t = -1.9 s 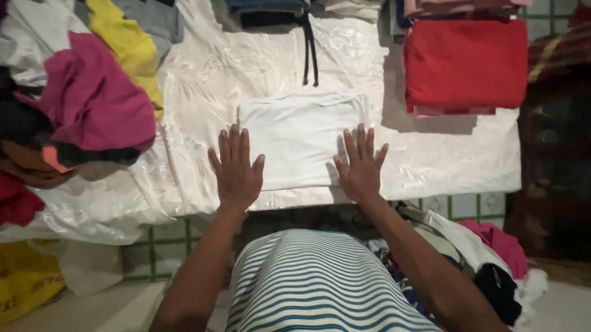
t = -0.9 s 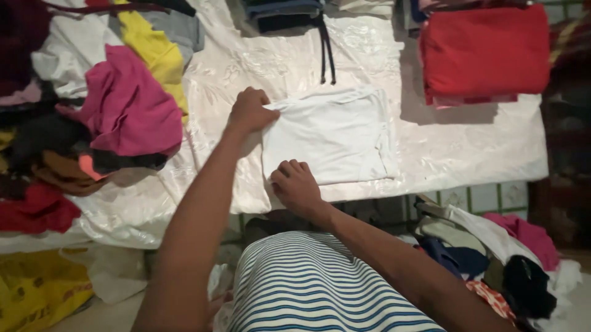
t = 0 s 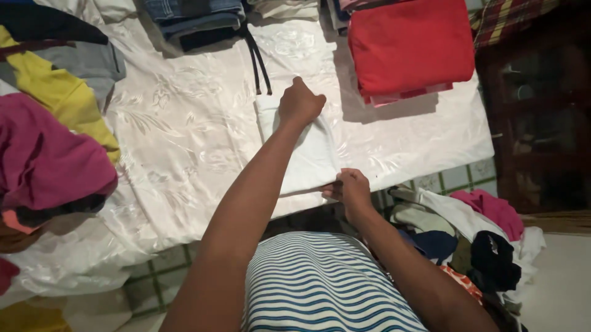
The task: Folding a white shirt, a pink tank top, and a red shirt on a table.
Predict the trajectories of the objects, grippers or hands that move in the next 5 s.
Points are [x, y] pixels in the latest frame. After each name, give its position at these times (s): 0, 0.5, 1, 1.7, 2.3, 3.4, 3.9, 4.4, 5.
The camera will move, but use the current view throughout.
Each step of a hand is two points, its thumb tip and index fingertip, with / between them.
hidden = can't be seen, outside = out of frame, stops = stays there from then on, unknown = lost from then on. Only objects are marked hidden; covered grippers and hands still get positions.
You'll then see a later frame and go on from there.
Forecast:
white shirt: [305, 152] [289, 147] [255, 164] [257, 170] [257, 170] [256, 178] [230, 138] [226, 171] [222, 170]
left hand: [322, 98]/[301, 88] [257, 128]/[243, 111] [237, 164]/[217, 146] [241, 163]/[221, 139] [228, 176]/[206, 152] [237, 174]/[227, 152] [214, 147]/[204, 131] [242, 207]/[233, 194] [216, 180]/[214, 173]
right hand: [341, 176]/[340, 171] [321, 157]/[334, 148] [278, 146]/[277, 122] [291, 156]/[297, 128] [296, 155]/[302, 128] [286, 150]/[283, 129] [281, 121]/[282, 112] [294, 185]/[284, 173] [278, 166]/[281, 149]

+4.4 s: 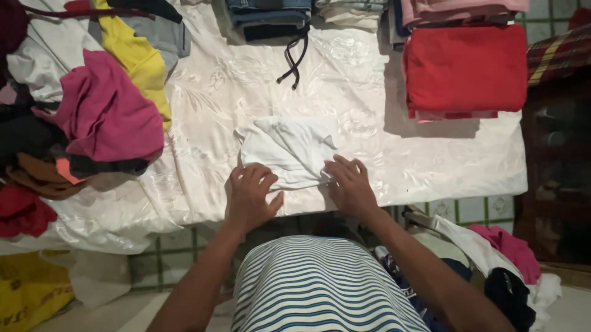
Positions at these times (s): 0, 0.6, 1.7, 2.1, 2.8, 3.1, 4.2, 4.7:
left hand: [281, 193]/[277, 179] [262, 163]/[262, 156] [296, 142]/[290, 118] [267, 158]/[247, 133] [273, 154]/[259, 128] [289, 147]/[280, 122] [269, 154]/[256, 128] [288, 145]/[281, 118]
right hand: [331, 185]/[326, 170] [321, 162]/[327, 147] [300, 151]/[299, 129] [295, 157]/[300, 130] [292, 157]/[297, 129] [295, 153]/[296, 128] [298, 157]/[301, 131] [293, 149]/[295, 124]

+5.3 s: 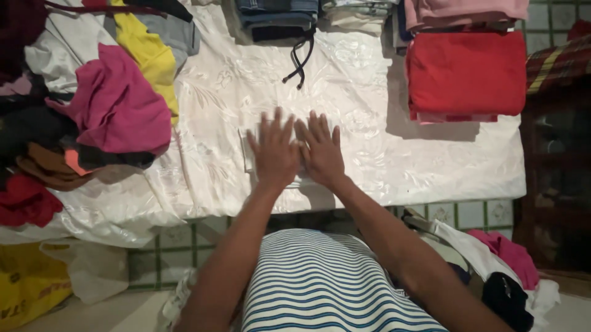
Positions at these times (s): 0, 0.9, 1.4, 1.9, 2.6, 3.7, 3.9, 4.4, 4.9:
white shirt: [295, 143] [302, 160] [299, 155] [295, 151] [295, 151] [304, 152] [297, 155] [334, 159] [373, 145]
left hand: [297, 143]/[291, 117] [284, 145]/[280, 127] [266, 130]/[258, 122] [276, 145]/[262, 120] [289, 152]/[277, 125] [289, 142]/[279, 114] [275, 150]/[269, 128] [306, 146]/[304, 133] [339, 136]/[339, 119]
right hand: [301, 143]/[301, 119] [330, 137]/[334, 125] [333, 124]/[339, 122] [308, 148]/[317, 122] [305, 155]/[314, 128] [324, 132]/[349, 109] [322, 136]/[334, 126] [372, 143]/[374, 132] [420, 128]/[421, 110]

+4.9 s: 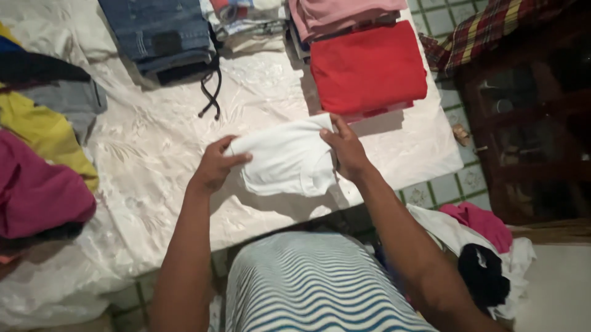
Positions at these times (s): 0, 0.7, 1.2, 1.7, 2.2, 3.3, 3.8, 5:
white shirt: [286, 157] [273, 157] [295, 153] [330, 117] [351, 92] [356, 39] [355, 39] [362, 50]
left hand: [250, 157]/[249, 141] [239, 146]/[235, 126] [262, 136]/[258, 116] [299, 99]/[293, 83] [321, 72]/[314, 59] [331, 27]/[314, 21] [323, 40]/[297, 30] [345, 51]/[327, 28]
right hand: [321, 130]/[319, 114] [316, 136]/[317, 120] [342, 131]/[342, 113] [376, 100]/[373, 85] [396, 72]/[393, 58] [385, 29]/[403, 2] [387, 23]/outside [364, 56]/[375, 26]

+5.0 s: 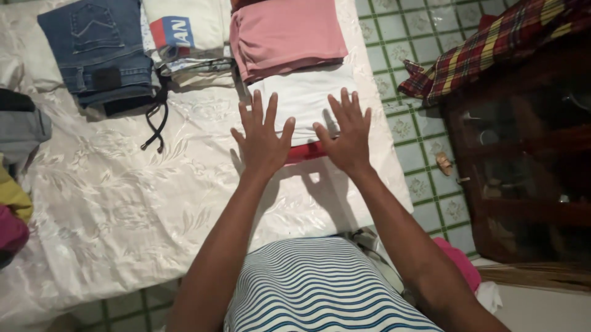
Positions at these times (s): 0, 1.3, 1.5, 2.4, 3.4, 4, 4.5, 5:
pink tank top: [11, 235] [11, 235] [11, 235] [11, 235] [71, 184] [179, 204] [193, 166] [191, 178]
left hand: [293, 122]/[274, 94] [195, 212]/[179, 189] [187, 220]/[168, 199] [71, 255]/[62, 242] outside [68, 270]/[58, 262] outside [94, 194]/[63, 194]
right hand: [316, 127]/[330, 96] [192, 230]/[192, 201] [183, 235]/[179, 206] [73, 264]/[59, 238] outside [114, 220]/[117, 196] [217, 161]/[224, 145] [216, 201]/[232, 177]

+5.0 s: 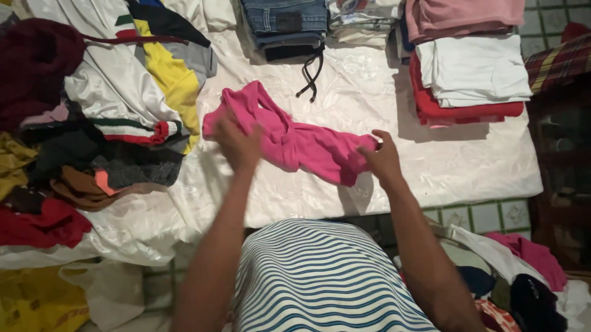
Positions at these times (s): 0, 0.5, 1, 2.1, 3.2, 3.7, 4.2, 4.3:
pink tank top: [294, 140] [285, 142] [278, 166] [262, 174] [284, 158] [284, 123] [288, 121] [289, 119]
left hand: [256, 125]/[235, 119] [263, 144]/[258, 146] [272, 165]/[269, 160] [210, 164]/[225, 154] [242, 160]/[232, 131] [254, 149]/[224, 143] [252, 158]/[250, 160] [236, 150]/[238, 146]
right hand: [358, 149]/[372, 131] [312, 169]/[322, 156] [285, 164]/[291, 141] [300, 178]/[293, 176] [338, 135]/[333, 133] [324, 149]/[335, 140] [348, 151]/[344, 154] [351, 149]/[345, 146]

